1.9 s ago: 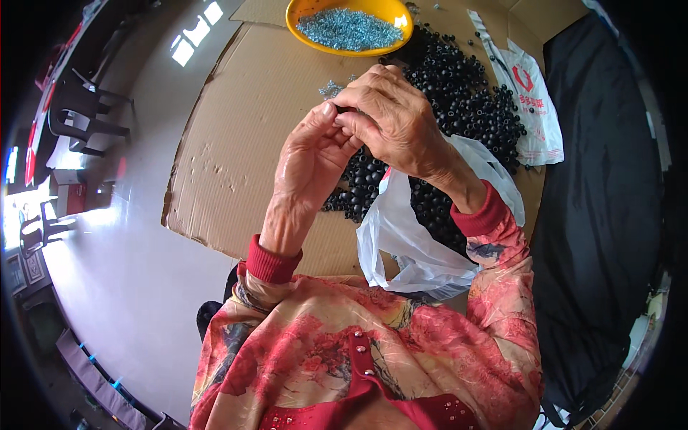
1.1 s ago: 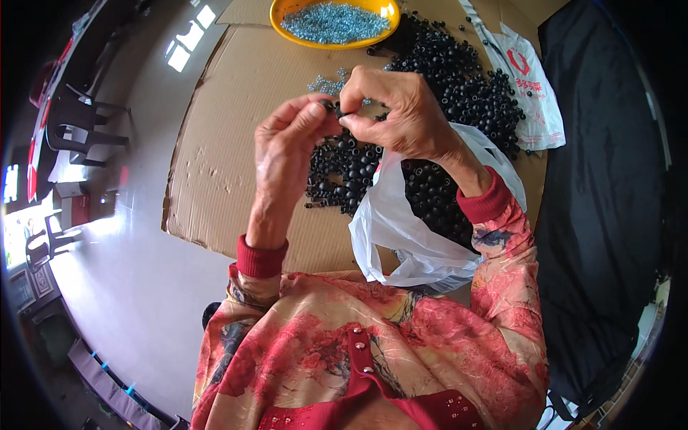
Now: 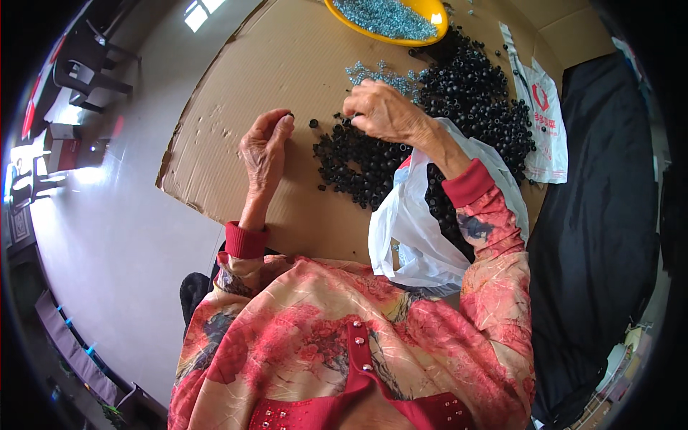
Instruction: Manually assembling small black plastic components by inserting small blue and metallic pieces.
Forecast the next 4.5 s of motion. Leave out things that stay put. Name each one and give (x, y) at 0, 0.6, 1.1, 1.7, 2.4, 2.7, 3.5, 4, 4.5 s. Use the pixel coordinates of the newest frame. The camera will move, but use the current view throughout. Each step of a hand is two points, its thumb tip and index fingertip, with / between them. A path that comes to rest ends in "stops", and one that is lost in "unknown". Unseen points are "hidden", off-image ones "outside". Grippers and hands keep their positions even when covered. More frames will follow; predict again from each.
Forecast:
round black plastic shell: (290, 115) (293, 116) (297, 96) (315, 91) (401, 73) (403, 72) (407, 86) (306, 78) (295, 81)
small bluish metal spring: hidden hidden hidden hidden (415, 57) (418, 56) (416, 69) (340, 63) hidden
left hand: (286, 118)/(287, 113) (290, 120)/(291, 114) (287, 97)/(294, 89) (306, 93)/(314, 83) (386, 73)/(404, 66) (388, 72)/(407, 64) (393, 88)/(409, 77) (298, 78)/(305, 75) (290, 81)/(293, 77)
right hand: (358, 114)/(355, 112) (409, 78)/(407, 74) (424, 69)/(423, 68) (414, 64)/(419, 69) (429, 51)/(412, 51) (436, 50)/(417, 48) (430, 68)/(417, 65) (344, 57)/(347, 61) (341, 60)/(345, 68)

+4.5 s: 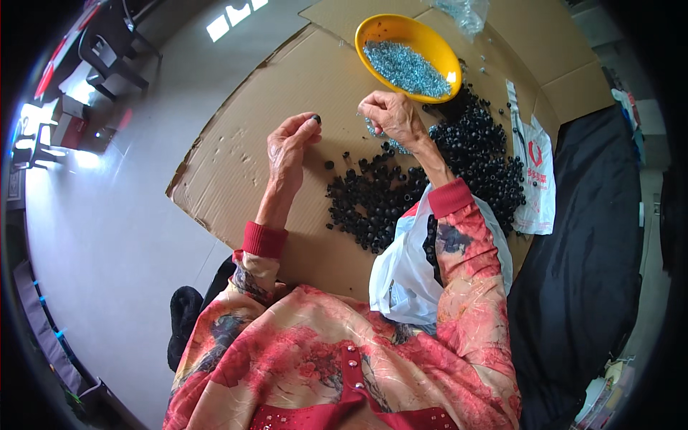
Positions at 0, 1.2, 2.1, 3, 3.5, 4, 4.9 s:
round black plastic shell: (316, 119) (356, 121) (369, 130) (383, 141) (388, 143) (360, 120) (355, 109)
small bluish metal spring: hidden (360, 115) (381, 124) (389, 140) hidden hidden (355, 108)
left hand: (312, 119)/(315, 115) (343, 124)/(360, 115) (355, 132)/(374, 125) (373, 143)/(383, 134) (378, 143)/(390, 137) (350, 124)/(362, 115) (338, 112)/(356, 106)
right hand: (362, 107)/(364, 115) (367, 116)/(363, 115) (392, 122)/(390, 117) (398, 142)/(402, 141) (398, 138)/(401, 131) (419, 136)/(413, 135) (388, 124)/(385, 121)

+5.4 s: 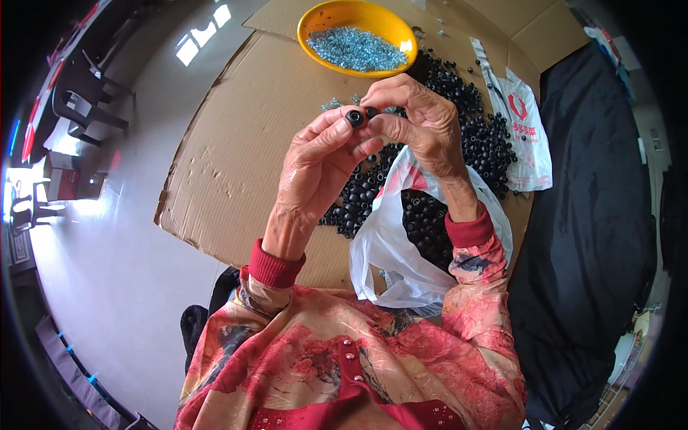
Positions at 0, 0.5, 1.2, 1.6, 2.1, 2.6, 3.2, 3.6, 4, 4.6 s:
round black plastic shell: (354, 118) (370, 122) (373, 127) (375, 129) (381, 132) stops
small bluish metal spring: (354, 117) (369, 121) hidden hidden hidden hidden hidden hidden hidden hidden
small black plastic plunger: (371, 112) (387, 115) (384, 123) (384, 126) (388, 128) (390, 124) (389, 123) (390, 120) (390, 124) hidden
left hand: (339, 121)/(359, 110) (355, 124)/(372, 113) (365, 131)/(371, 119) (363, 132)/(375, 122) (365, 132)/(382, 127) (370, 134)/(384, 128) (371, 133)/(382, 126) (373, 131)/(383, 124) (374, 130)/(387, 125) (369, 131)/(379, 124)
right hand: (376, 121)/(372, 104) (392, 123)/(392, 109) (388, 131)/(391, 117) (390, 135)/(384, 119) (392, 129)/(390, 118) (396, 127)/(390, 119) (395, 126)/(391, 118) (399, 130)/(397, 114) (394, 136)/(398, 117) (388, 137)/(391, 120)

